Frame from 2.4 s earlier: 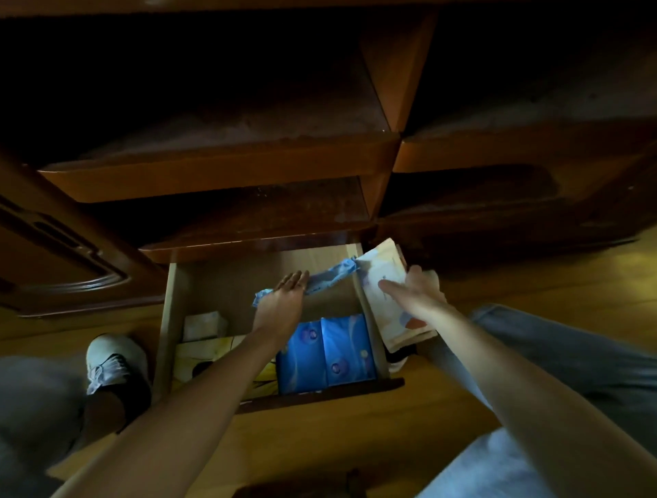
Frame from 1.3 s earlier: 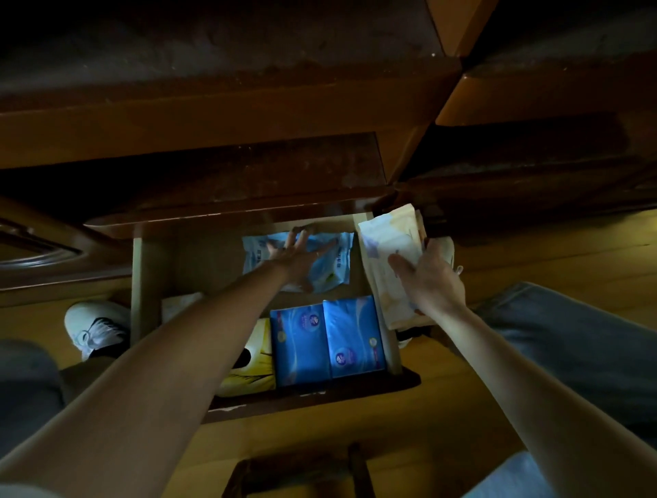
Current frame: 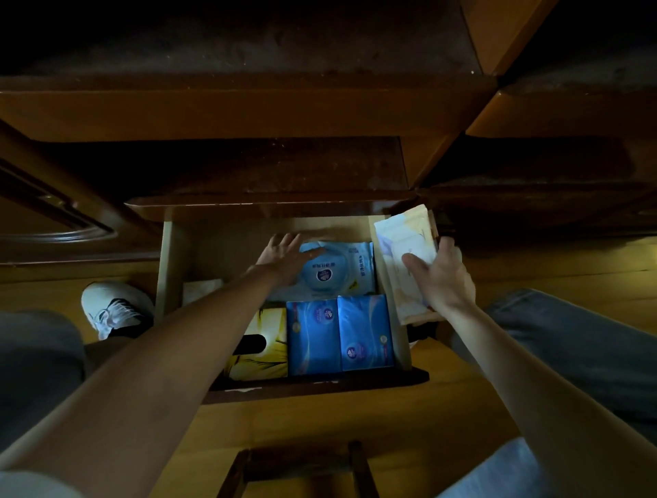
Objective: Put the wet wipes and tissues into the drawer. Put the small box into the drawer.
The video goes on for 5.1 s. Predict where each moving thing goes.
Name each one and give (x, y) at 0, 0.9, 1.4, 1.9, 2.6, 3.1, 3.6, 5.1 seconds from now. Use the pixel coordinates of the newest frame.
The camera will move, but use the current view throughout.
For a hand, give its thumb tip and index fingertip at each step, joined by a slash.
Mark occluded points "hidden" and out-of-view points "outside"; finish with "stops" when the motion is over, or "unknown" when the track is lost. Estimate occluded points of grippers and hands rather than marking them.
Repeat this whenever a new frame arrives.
light blue wet wipes pack: (322, 270) (310, 258) stops
cream wet wipes pack with white lid: (409, 263) (319, 270) (318, 275) (321, 275) (319, 286) (317, 323) stops
left hand: (296, 276)/(323, 241) (287, 268)/(284, 278) (286, 273)/(281, 280) (288, 274)/(289, 284) (268, 264)/(270, 257) unknown
right hand: (409, 254)/(434, 246) (331, 262)/(312, 233) (321, 265)/(313, 252) (323, 261)/(329, 243) (329, 277)/(325, 257) unknown

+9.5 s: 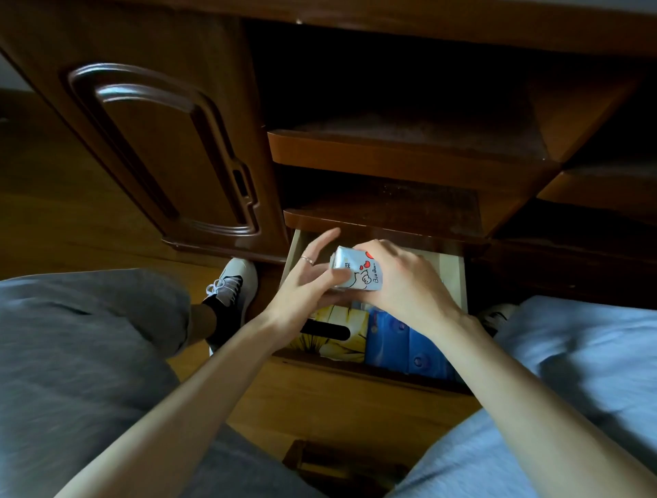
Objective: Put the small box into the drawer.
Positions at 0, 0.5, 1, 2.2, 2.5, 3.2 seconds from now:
small pale blue cartoon tissue packet: (357, 270) (353, 268) (361, 267) (331, 295) (332, 291) (338, 296)
left hand: (350, 269)/(338, 235) (341, 258)/(339, 246) (310, 260)/(308, 255) (318, 289)/(320, 277) (327, 291)/(318, 288) (315, 274)/(335, 255)
right hand: (346, 290)/(359, 246) (337, 281)/(348, 251) (361, 264)/(366, 261) (338, 289)/(341, 300) (333, 289)/(340, 299) (368, 281)/(376, 255)

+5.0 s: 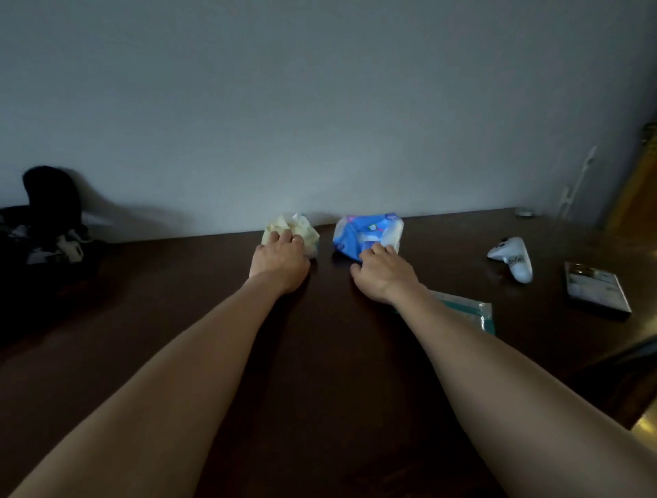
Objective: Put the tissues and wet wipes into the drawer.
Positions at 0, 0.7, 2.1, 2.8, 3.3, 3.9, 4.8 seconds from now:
pale yellow tissue pack: (292, 234) (169, 369) outside outside outside outside outside
blue and pink soft tissue pack: (368, 235) (294, 351) outside outside outside outside outside
left hand: (302, 255)/(295, 244) (198, 409)/(164, 388) outside outside outside outside outside
right hand: (356, 262)/(365, 256) (276, 391)/(297, 395) outside outside outside outside outside

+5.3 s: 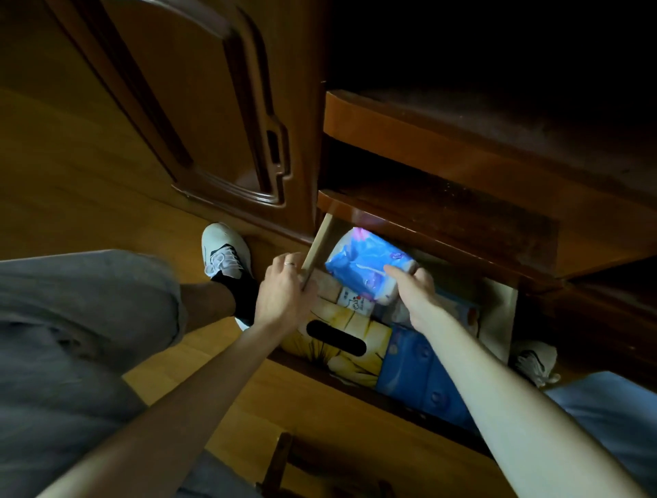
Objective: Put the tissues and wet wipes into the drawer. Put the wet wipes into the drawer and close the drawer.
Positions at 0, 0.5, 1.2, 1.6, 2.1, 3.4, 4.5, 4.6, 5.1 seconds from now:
blue and pink soft tissue pack: (370, 265) (351, 263) (357, 262) stops
thin teal and white wipes pack: hidden hidden hidden outside outside (539, 284) (427, 315) (434, 309) (439, 314)
left hand: (313, 278)/(303, 252) (327, 273)/(333, 258) (333, 256)/(346, 240) outside outside (573, 286)/(571, 283) (397, 312)/(416, 314) (395, 308)/(417, 293) (376, 310)/(387, 299)
right hand: (385, 265)/(398, 268) (364, 263)/(382, 254) (384, 274)/(398, 256) outside/(646, 229) outside (643, 326)/(563, 317) (489, 328)/(463, 321) (477, 324)/(476, 313) (463, 334)/(474, 302)

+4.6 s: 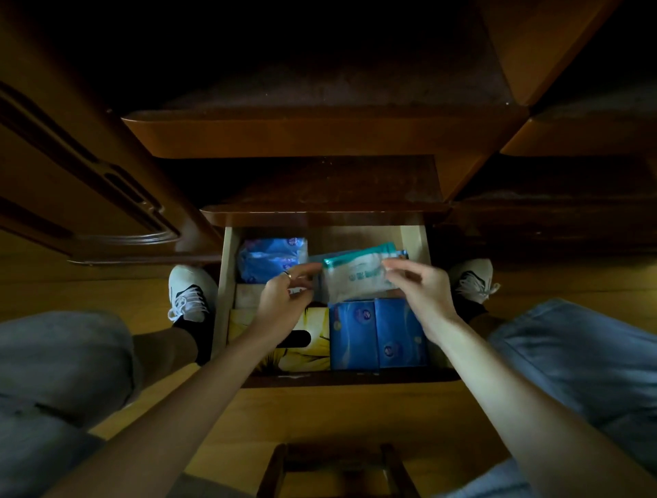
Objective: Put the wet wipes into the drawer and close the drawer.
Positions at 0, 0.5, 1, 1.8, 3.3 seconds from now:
thin teal and white wipes pack: (360, 273) (376, 273) (368, 269) (358, 280) hidden
wooden drawer: (328, 304) (328, 304) (328, 304) (327, 303) (327, 239)
left hand: (309, 289)/(322, 268) (298, 298)/(304, 284) (302, 298)/(307, 285) (314, 390)/(305, 351) (277, 237)/(282, 203)
right hand: (386, 272)/(383, 263) (393, 283)/(392, 251) (386, 274)/(392, 241) (359, 293)/(354, 271) (372, 236)/(366, 203)

